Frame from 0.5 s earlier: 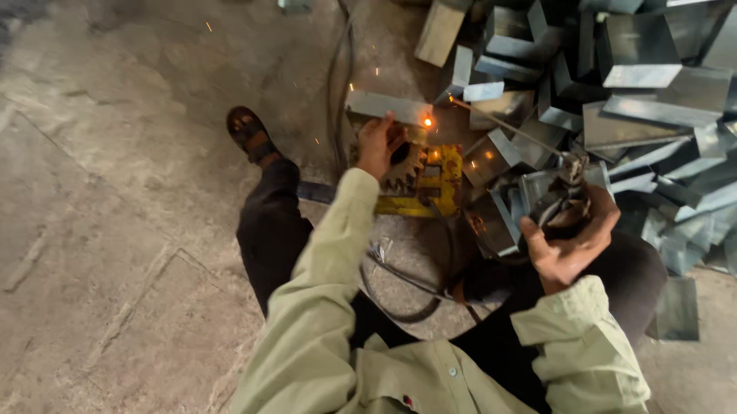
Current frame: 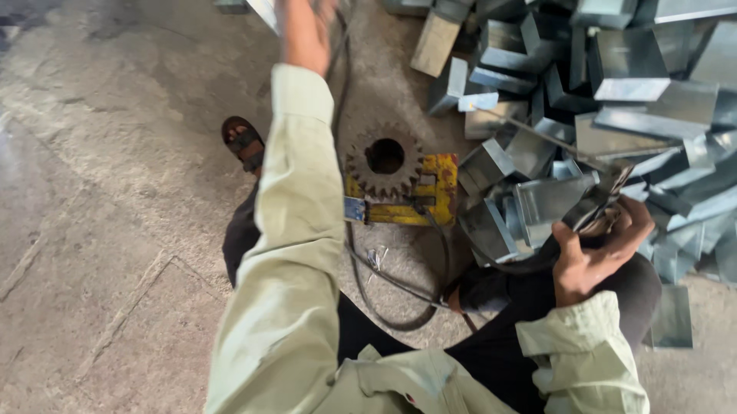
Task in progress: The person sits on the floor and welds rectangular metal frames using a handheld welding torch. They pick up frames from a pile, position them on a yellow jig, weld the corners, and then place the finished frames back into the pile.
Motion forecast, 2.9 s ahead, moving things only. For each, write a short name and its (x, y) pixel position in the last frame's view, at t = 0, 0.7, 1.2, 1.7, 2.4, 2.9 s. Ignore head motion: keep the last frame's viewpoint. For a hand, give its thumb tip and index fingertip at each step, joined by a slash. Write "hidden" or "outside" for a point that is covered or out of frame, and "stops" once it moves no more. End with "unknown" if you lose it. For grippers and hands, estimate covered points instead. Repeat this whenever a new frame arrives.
welding electrode holder with rod: (599, 205) (649, 198) (643, 183) (586, 170) (525, 185) (486, 170)
rectangular sheet metal frame: (265, 12) (300, 4) stops
rectangular sheet metal frame: (488, 230) (494, 228) (492, 190) (381, 155) (376, 182) (382, 135)
left hand: (335, 20)/(326, 12) (495, 217)/(481, 216) (494, 199)/(494, 195) (372, 149)/(352, 125) (356, 175)/(358, 140) (362, 146)/(370, 116)
right hand: (560, 225)/(618, 204) (612, 209)/(667, 205) (600, 198)/(655, 187) (560, 184)/(597, 172) (489, 191)/(543, 165) (455, 195)/(509, 159)

